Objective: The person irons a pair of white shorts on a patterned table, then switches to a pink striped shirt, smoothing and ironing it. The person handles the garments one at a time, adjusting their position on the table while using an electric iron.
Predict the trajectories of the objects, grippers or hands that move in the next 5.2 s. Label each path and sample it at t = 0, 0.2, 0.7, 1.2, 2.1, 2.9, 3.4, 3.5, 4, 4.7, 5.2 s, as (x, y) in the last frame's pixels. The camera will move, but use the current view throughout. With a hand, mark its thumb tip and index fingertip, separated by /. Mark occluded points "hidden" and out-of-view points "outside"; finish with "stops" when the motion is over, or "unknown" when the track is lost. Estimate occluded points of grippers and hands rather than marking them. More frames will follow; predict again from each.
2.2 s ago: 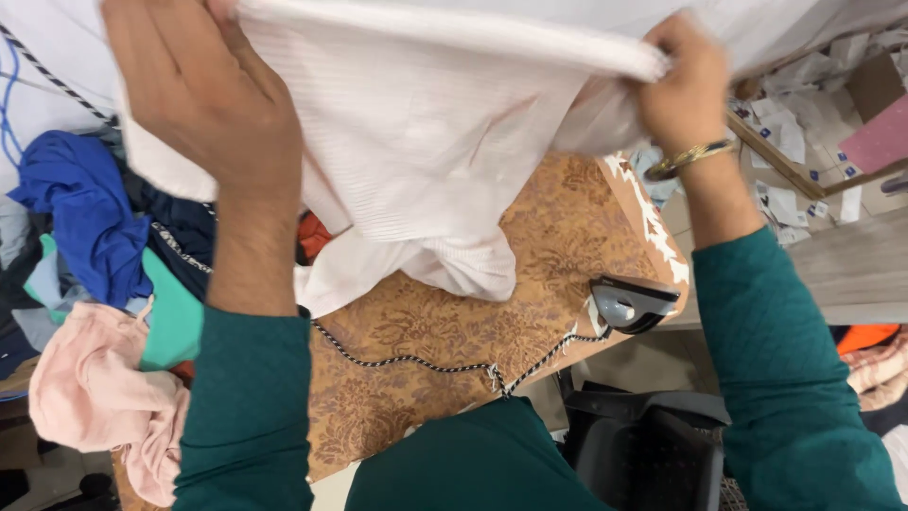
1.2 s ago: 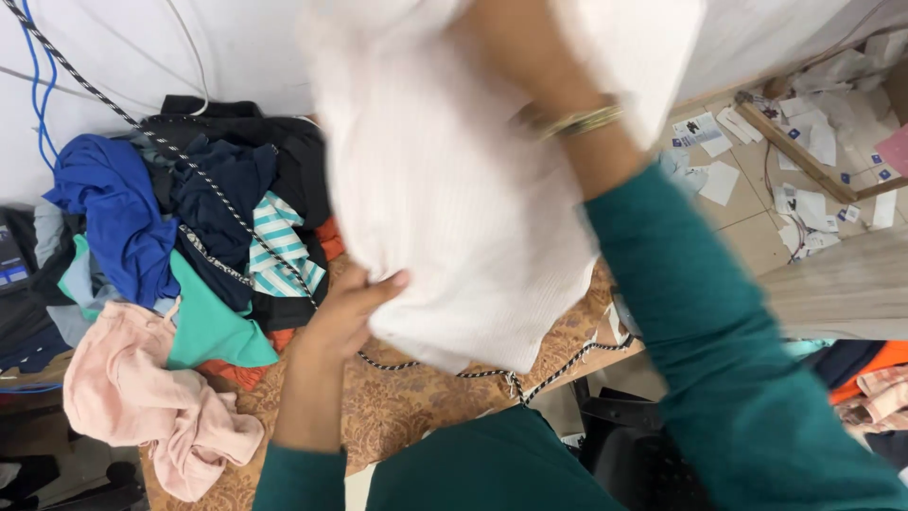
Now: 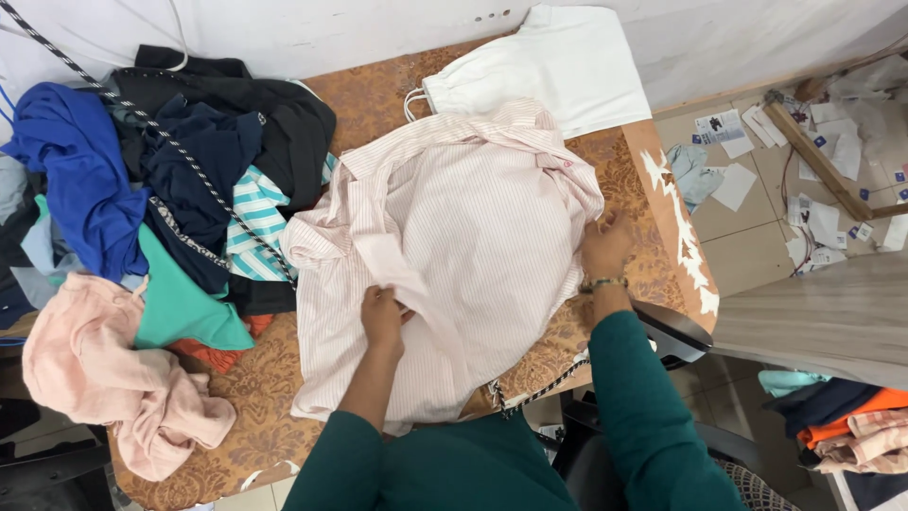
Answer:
pink striped shirt: (454, 248) (448, 248) (420, 257) (435, 275) (443, 256) (425, 278) (420, 279) (421, 272) (416, 236) (495, 142) (512, 165)
left hand: (390, 285)/(394, 286) (360, 289)/(363, 286) (251, 271)/(248, 269) (396, 365)/(376, 351) (396, 224)/(371, 185) (329, 216)/(318, 199) (289, 204)/(275, 196) (273, 158)/(255, 157) (281, 114)/(296, 101) (313, 59)/(316, 68) (312, 84)/(306, 64)
right hand: (588, 222)/(612, 210) (580, 193)/(618, 179) (604, 149)/(619, 123) (495, 333)/(497, 324) (505, 233)/(517, 225) (495, 232)/(506, 221) (549, 173)/(557, 171) (536, 180)/(547, 166) (605, 86)/(598, 49) outside (774, 54)/(777, 41)

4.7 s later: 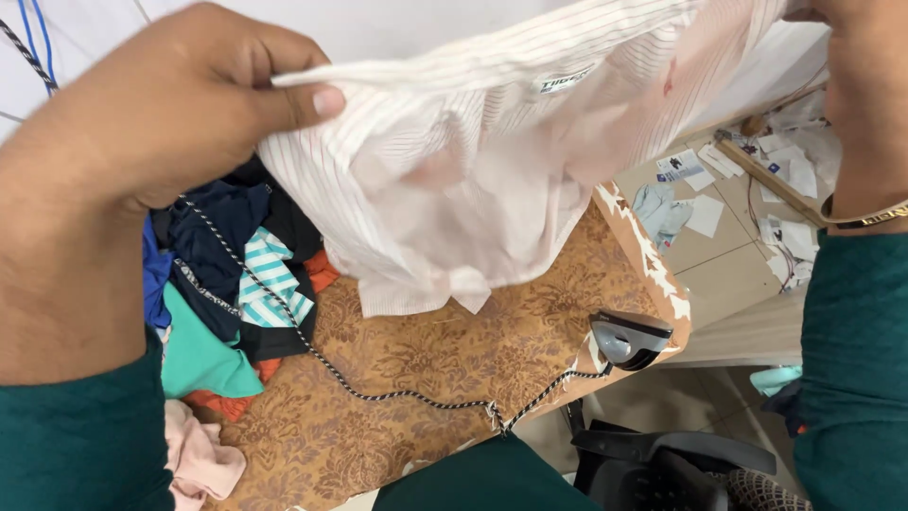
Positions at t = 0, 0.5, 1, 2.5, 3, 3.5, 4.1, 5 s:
pink striped shirt: (475, 170) (492, 190) (494, 193) (639, 181) (526, 192) (401, 203) (411, 277) (424, 264)
left hand: (335, 108)/(336, 117) (328, 137)/(321, 124) (364, 94)/(350, 81) (617, 176)/(657, 156) unknown
right hand: (809, 1)/outside (687, 89)/(688, 80) (648, 44)/(661, 29) (761, 44)/(764, 33) unknown

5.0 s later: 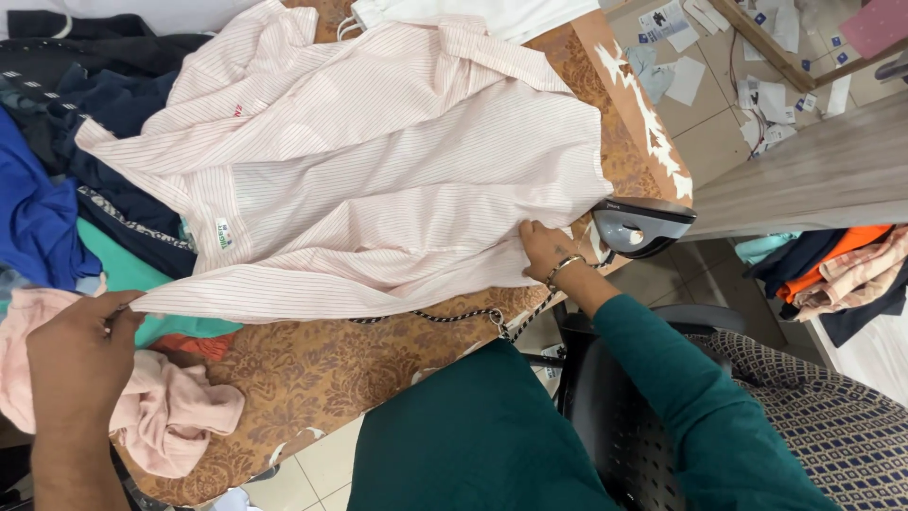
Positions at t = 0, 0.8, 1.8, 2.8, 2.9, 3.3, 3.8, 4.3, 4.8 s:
pink striped shirt: (383, 177) (364, 189) (397, 167) (401, 137) (401, 140) (409, 131) (405, 137) (411, 120) (417, 144)
left hand: (138, 311)/(132, 298) (168, 350)/(184, 322) (234, 164)/(223, 173) (356, 88)/(326, 57) (348, 100)/(318, 72) (334, 99)/(309, 74) (339, 116)/(320, 95) (293, 134)/(293, 106) (248, 195)/(245, 171)
right hand: (525, 275)/(527, 232) (535, 286)/(553, 279) (577, 123)/(586, 130) (489, 48)/(494, 20) (514, 35)/(510, 31) (604, 54)/(588, 50) (486, 20)/(479, 4) outside (615, 144)/(597, 139)

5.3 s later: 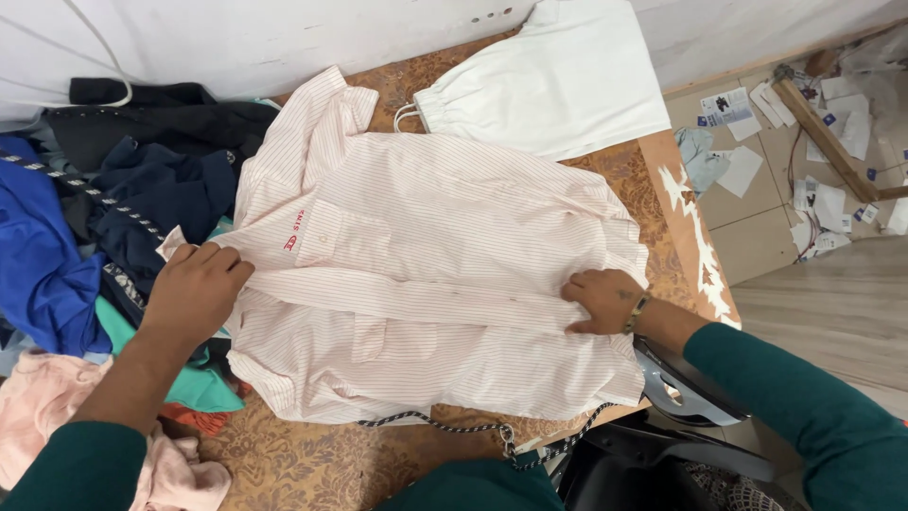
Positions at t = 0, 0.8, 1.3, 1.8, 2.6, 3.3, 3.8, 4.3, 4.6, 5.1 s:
pink striped shirt: (426, 277) (428, 271) (423, 276) (421, 270) (412, 271) (402, 267) (403, 277) (407, 277) (412, 271) (421, 260)
left hand: (233, 281)/(244, 272) (263, 281)/(266, 220) (244, 223)/(254, 222) (228, 259)/(228, 226) (267, 331)/(231, 305) (262, 322)/(258, 305) (245, 306)/(222, 293) (210, 314)/(191, 304) (306, 328)/(327, 302) (326, 272)/(335, 267)
right hand: (575, 329)/(573, 299) (651, 265)/(641, 259) (534, 272)/(542, 252) (452, 289)/(459, 268) (277, 247)/(269, 242) (248, 237)/(240, 222) (265, 240)/(256, 229) (315, 329)/(303, 302) (372, 359)/(372, 340) (565, 409)/(578, 398)

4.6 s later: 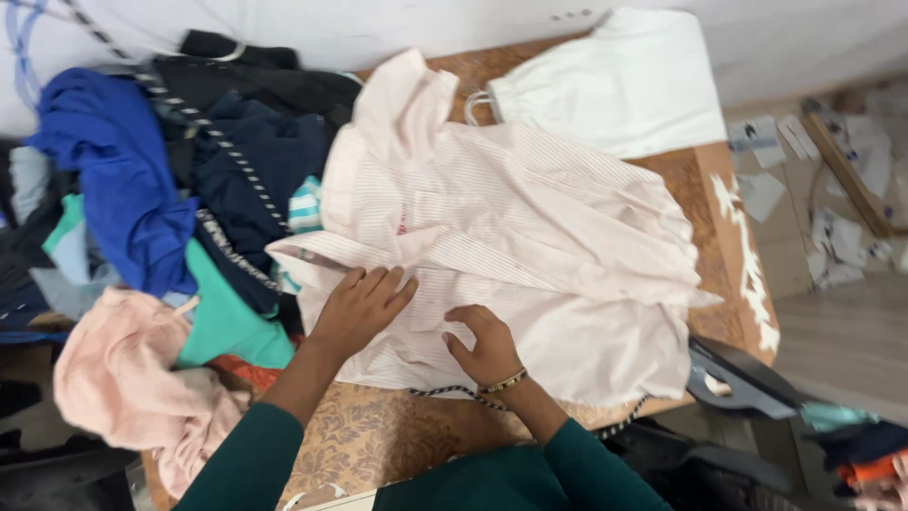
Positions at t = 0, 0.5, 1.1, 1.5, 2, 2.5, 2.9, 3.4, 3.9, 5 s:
pink striped shirt: (490, 255) (465, 250) (465, 247) (473, 255) (476, 259) (475, 257) (487, 255) (461, 247) (473, 238) (473, 238)
black and grey electric iron: (738, 380) (738, 380) (738, 380) (738, 380) (738, 380) (738, 380) (738, 380) (738, 380) (717, 382) (612, 242)
left hand: (388, 301)/(411, 277) (399, 252)/(407, 249) (523, 271)/(521, 265) (608, 270)/(611, 257) (594, 308)/(606, 274) (650, 311)/(657, 274) (655, 332)/(663, 297) (647, 345)/(653, 326) (625, 325)/(634, 311) (567, 273)/(547, 226)
right hand: (448, 336)/(449, 318) (651, 393)/(666, 383) outside (703, 235)/(704, 200) (740, 151)/(739, 145) (684, 206)/(698, 192) (776, 205)/(776, 199) (822, 375)/(834, 375) (684, 416)/(708, 405) (607, 229)/(621, 242)

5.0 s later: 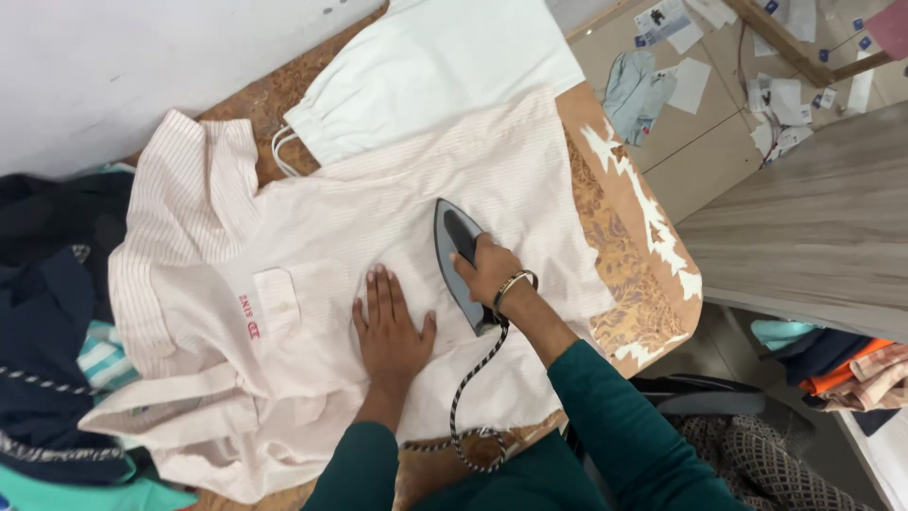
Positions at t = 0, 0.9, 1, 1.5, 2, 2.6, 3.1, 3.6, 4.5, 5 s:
black and grey electric iron: (464, 263) (490, 248) (508, 249) (549, 266) (569, 262) (610, 263) (493, 175) (546, 153) (538, 125) (540, 159)
left hand: (430, 312)/(388, 271) (427, 312)/(387, 272) (427, 312)/(388, 273) (426, 309)/(386, 273) (427, 309)/(389, 271) (420, 301)/(394, 268) (430, 192)/(404, 138) (447, 226)/(399, 137) (444, 228)/(396, 138) (414, 239)/(376, 198)
right hand: (451, 253)/(478, 254) (483, 235)/(514, 232) (501, 244)/(530, 244) (541, 250)/(570, 248) (561, 246)/(586, 248) (596, 246)/(618, 256) (482, 168)/(509, 167) (543, 138)/(570, 147) (532, 111)/(559, 119) (537, 150)/(564, 149)

